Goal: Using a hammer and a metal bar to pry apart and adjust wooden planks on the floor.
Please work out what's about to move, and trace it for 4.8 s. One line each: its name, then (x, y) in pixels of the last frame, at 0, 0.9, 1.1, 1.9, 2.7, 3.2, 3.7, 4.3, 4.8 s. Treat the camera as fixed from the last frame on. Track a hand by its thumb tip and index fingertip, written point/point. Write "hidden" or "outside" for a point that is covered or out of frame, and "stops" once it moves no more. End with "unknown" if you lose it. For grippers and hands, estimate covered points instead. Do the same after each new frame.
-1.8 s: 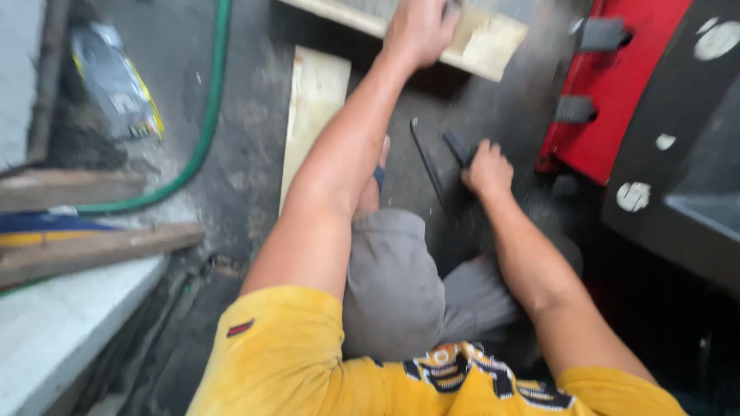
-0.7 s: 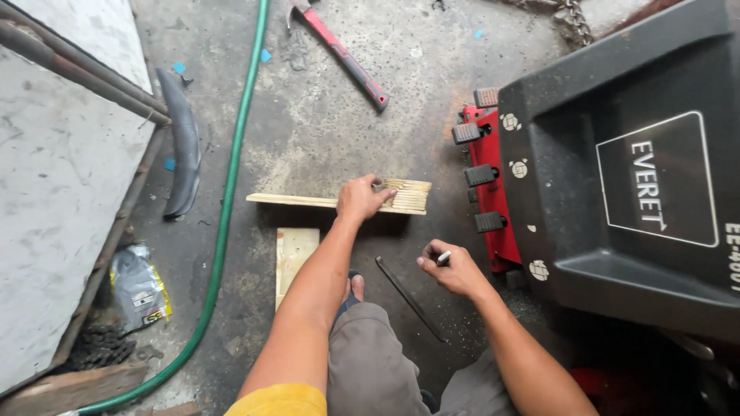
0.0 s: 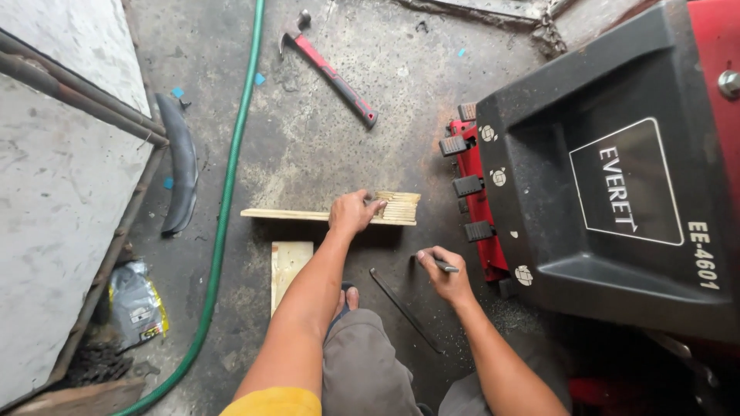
flat gray metal bar: (437, 263) (439, 271) (440, 266) (427, 219) (433, 216) (430, 218) (439, 222) (435, 228) (398, 180)
left hand: (382, 202)/(370, 199) (384, 200)/(374, 203) (385, 200)/(374, 203) (381, 199)/(375, 209) (382, 198)/(379, 206) (381, 198)/(381, 198) (382, 199)/(382, 199) (386, 204)/(385, 197) (410, 210)/(399, 207)
right hand: (418, 251)/(420, 262) (424, 261)/(425, 270) (424, 260)/(426, 273) (449, 205)/(436, 220) (450, 202)/(437, 216) (431, 203)/(424, 220) (438, 204)/(432, 221) (432, 212)/(424, 227) (362, 168)/(376, 178)

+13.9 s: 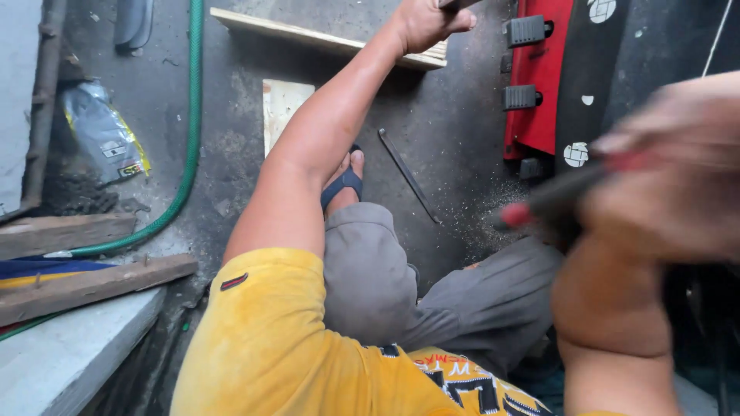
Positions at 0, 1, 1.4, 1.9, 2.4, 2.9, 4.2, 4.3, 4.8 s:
wooden plank with attached block: (330, 43) (337, 63) (337, 62) (329, 47) (345, 57) stops
flat gray metal bar: (449, 5) (415, 131) (410, 141) (458, 24) (447, 42) (443, 45) stops
thin dark pry bar: (408, 177) (408, 177) (408, 177) (408, 165) (522, 47) (480, 20) (468, 43) (464, 61) (400, 108)
red-handled claw hammer: (619, 168) (459, 150) (449, 150) stops
left hand: (470, 23)/(461, 14) (426, 115)/(427, 93) (426, 119)/(427, 117) (481, 46)/(464, 42) (455, 55)/(462, 30) (413, 43)/(414, 33) unknown
right hand: (707, 171)/(685, 112) (453, 162)/(472, 138) (432, 160)/(437, 155) (409, 181)/(407, 176) (507, 61)/(521, 56) (481, 37)/(488, 31) (525, 8)/(501, 38) (516, 24)/(494, 40) (416, 152)/(422, 128)

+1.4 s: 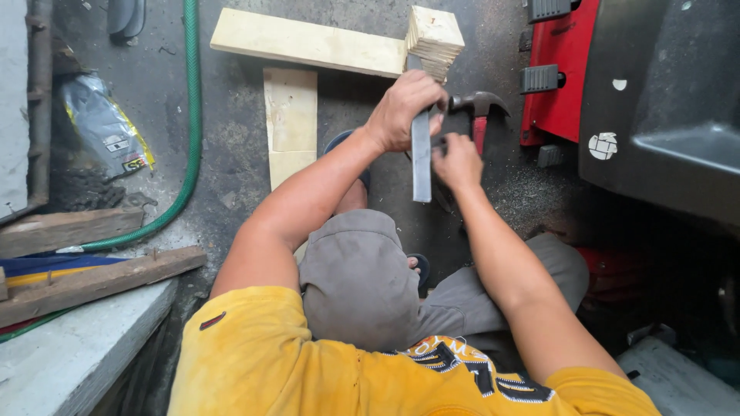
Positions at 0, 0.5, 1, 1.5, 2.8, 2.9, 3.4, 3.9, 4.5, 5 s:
wooden plank with attached block: (341, 49) (332, 33) (344, 45) stops
flat gray metal bar: (421, 136) (474, 3) (462, 28) (458, 31) (454, 36) (453, 37) (453, 37) (453, 37) (453, 37) (459, 29)
thin dark pry bar: (441, 194) (415, 177) (556, 49) (504, 17) (488, 38) (482, 62) (401, 136) (567, 42) (514, 26) (488, 25)
left hand: (438, 110)/(440, 108) (501, 27)/(481, 23) (471, 42)/(480, 12) (423, 28)/(424, 15) unknown
right hand: (445, 148)/(451, 142) (420, 171)/(418, 165) (531, 46)/(548, 39) (502, 16)/(509, 9) outside/(525, 19) (543, 3)/(516, 20) (427, 148)/(433, 121) (537, 25)/(526, 24) (510, 2)/(500, 6) (488, 30)/(479, 35)

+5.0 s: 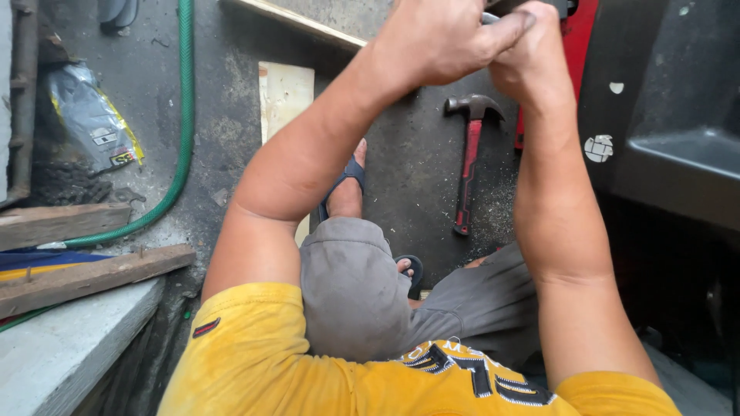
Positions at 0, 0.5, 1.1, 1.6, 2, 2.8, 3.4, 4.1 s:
flat gray metal bar: (463, 22) (468, 16) (471, 15) (473, 16) (461, 14) (467, 12) (469, 7) (445, 29)
thin dark pry bar: (509, 3) (501, 2) (505, 12) (513, 16) (506, 11) (518, 4) outside (482, 13)
red-handled claw hammer: (469, 162) (469, 162) (471, 156) (473, 159) (492, 160) (706, 152) outside (557, 146)
right hand: (490, 26)/(480, 31) (462, 112)/(469, 84) (455, 177)/(480, 167) (458, 177)/(478, 169) (474, 181)/(480, 173) (609, 173)/outside (734, 231)/(679, 207) (518, 155)/(564, 96)

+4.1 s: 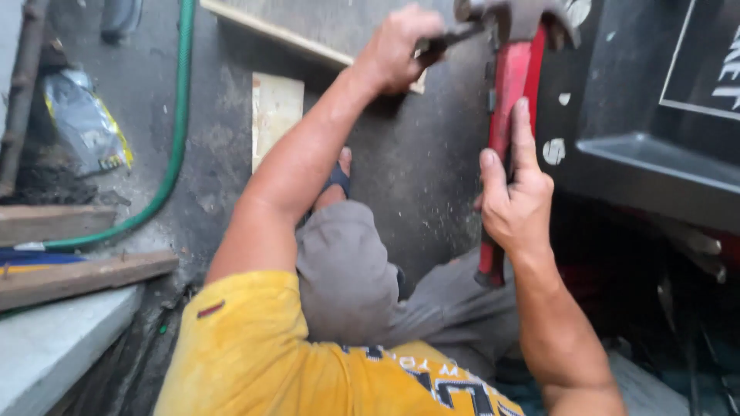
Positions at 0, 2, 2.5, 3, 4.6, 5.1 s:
wooden plank with attached block: (314, 50) (312, 67) stops
flat gray metal bar: (425, 49) (442, 23) (441, 24) (448, 19) (436, 33) (434, 41)
thin dark pry bar: (457, 36) (475, 27) (472, 30) (479, 22) (456, 35) (454, 43)
red-handled claw hammer: (509, 121) (682, 228) (712, 251) (724, 259) (696, 257) (673, 247)
left hand: (444, 53)/(429, 46) (469, 37)/(452, 39) (468, 40)/(447, 43) (468, 37)/(452, 39) (452, 45)/(435, 50) (447, 54)/(436, 53)
right hand: (489, 154)/(524, 102) (676, 185)/(692, 176) (696, 219)/(720, 224) outside/(684, 242) outside/(657, 200) (638, 182)/(670, 156)

